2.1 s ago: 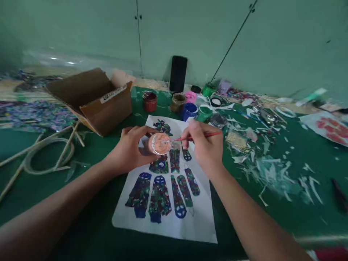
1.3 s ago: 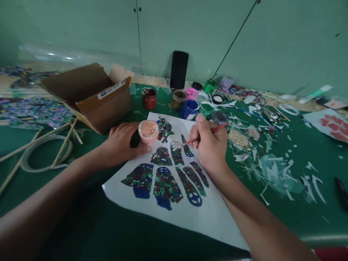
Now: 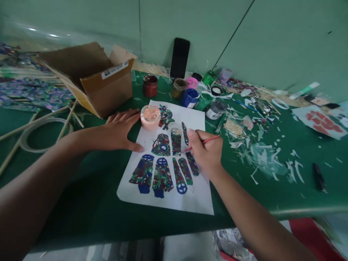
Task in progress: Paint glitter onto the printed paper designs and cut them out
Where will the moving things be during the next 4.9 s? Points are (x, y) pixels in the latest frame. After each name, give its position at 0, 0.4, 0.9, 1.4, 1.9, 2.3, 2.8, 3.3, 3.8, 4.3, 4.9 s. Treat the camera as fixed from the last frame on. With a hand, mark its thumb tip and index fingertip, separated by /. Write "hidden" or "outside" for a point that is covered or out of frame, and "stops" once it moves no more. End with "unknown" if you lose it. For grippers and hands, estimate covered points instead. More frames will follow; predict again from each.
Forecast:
thin red paintbrush: (200, 144) (201, 143) (201, 142) (201, 143) (201, 144) (200, 144) (201, 144) (212, 134) (189, 119) (183, 119) (185, 118)
right hand: (189, 131)/(192, 151) (191, 128)/(194, 150) (192, 128)/(195, 149) (192, 128)/(197, 150) (191, 130)/(199, 151) (191, 132)/(199, 152) (191, 131)/(201, 151) (207, 116)/(200, 137) (188, 102)/(175, 120) (177, 106)/(169, 121) (180, 101)/(172, 123)

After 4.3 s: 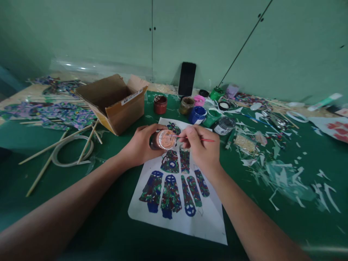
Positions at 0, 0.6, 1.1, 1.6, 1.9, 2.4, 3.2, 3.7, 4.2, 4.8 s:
small jar of peach paint: (164, 140) (165, 139) (165, 139) (165, 139) (162, 134) (155, 130) stops
thin red paintbrush: (193, 138) (195, 139) (192, 140) (198, 137) (198, 135) (198, 142) (194, 147) stops
left hand: (167, 149)/(168, 131) (167, 149)/(168, 131) (166, 150)/(167, 130) (167, 149)/(166, 129) (164, 144)/(160, 125) (160, 139)/(153, 125) (156, 157)/(148, 124) stops
right hand: (188, 127)/(180, 140) (190, 124)/(183, 142) (183, 129)/(179, 144) (193, 122)/(186, 139) (197, 121)/(188, 135) (190, 127)/(188, 148) (181, 133)/(186, 155) (176, 137)/(186, 157) (176, 138)/(186, 157) (177, 138)/(192, 157)

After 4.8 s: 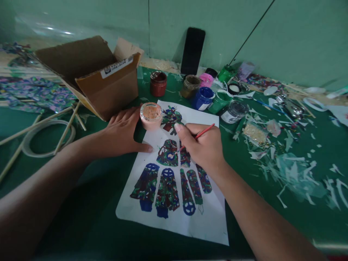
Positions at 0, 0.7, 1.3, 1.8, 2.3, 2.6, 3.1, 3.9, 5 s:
small jar of peach paint: (151, 115) (151, 115) (151, 115) (151, 115) (151, 115) (151, 115) (158, 125) (157, 124) (151, 117)
thin red paintbrush: (195, 138) (194, 139) (194, 139) (197, 139) (193, 139) (196, 138) (202, 128) (200, 123) (196, 131)
left hand: (153, 148)/(143, 108) (154, 147)/(143, 108) (153, 147)/(143, 108) (153, 147)/(142, 108) (153, 147)/(143, 107) (154, 137)/(144, 107) (157, 136)/(156, 114) (155, 134)/(154, 113) (154, 135)/(145, 102)
right hand: (176, 125)/(193, 149) (175, 127)/(193, 149) (176, 128)/(196, 149) (177, 127)/(199, 147) (174, 129)/(193, 149) (176, 125)/(192, 149) (195, 111)/(185, 129) (196, 106)/(186, 124) (180, 117)/(182, 139)

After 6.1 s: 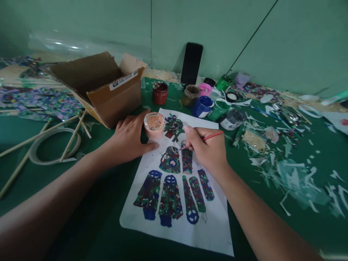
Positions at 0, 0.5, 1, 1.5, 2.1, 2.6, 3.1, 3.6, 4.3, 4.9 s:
small jar of peach paint: (154, 125) (154, 125) (154, 125) (154, 125) (154, 125) (154, 125) (154, 125) (159, 128) (164, 138) (160, 131)
thin red paintbrush: (201, 139) (199, 141) (201, 141) (201, 143) (204, 144) (200, 143) (205, 142) (223, 133) (200, 139) (217, 138)
left hand: (158, 143)/(148, 111) (158, 143)/(150, 110) (158, 142)/(148, 110) (158, 142)/(149, 109) (158, 143)/(149, 110) (158, 143)/(148, 109) (158, 143)/(149, 110) (160, 138)/(156, 117) (164, 150)/(165, 125) (153, 149)/(143, 120)
right hand: (184, 126)/(186, 148) (184, 128)/(189, 151) (184, 129)/(190, 151) (183, 130)/(191, 153) (186, 129)/(189, 154) (183, 130)/(189, 156) (186, 128)/(189, 154) (223, 110)/(205, 137) (188, 125)/(184, 143) (222, 114)/(203, 137)

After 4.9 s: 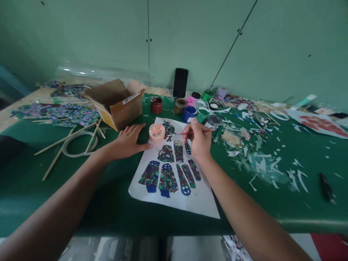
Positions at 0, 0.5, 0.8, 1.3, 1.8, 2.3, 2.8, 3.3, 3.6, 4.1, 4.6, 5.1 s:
thin red paintbrush: (193, 133) (226, 186) (226, 155) (211, 148) stops
left hand: (152, 146)/(145, 126) (139, 173)/(143, 167) (139, 173)/(141, 169) (142, 173)/(140, 172) stops
right hand: (193, 117)/(185, 133) (229, 171)/(214, 185) (218, 142)/(213, 156) (201, 138)/(203, 152) (199, 138)/(203, 153) (198, 139)/(202, 153) (199, 139)/(203, 153) stops

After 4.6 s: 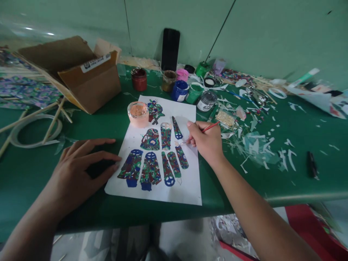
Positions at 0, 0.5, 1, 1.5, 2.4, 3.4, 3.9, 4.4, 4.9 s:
thin red paintbrush: (198, 133) (201, 132) (201, 132) (168, 100) (168, 110) (210, 179) stops
left hand: (115, 163)/(118, 163) (115, 164)/(118, 163) (115, 164)/(119, 166) (112, 168)/(120, 169) (99, 173)/(120, 171) (116, 167)/(121, 166) stops
right hand: (186, 122)/(191, 138) (189, 121)/(192, 137) (189, 122)/(193, 137) (153, 78)/(156, 105) (154, 92)/(159, 113) (194, 161)/(196, 184) stops

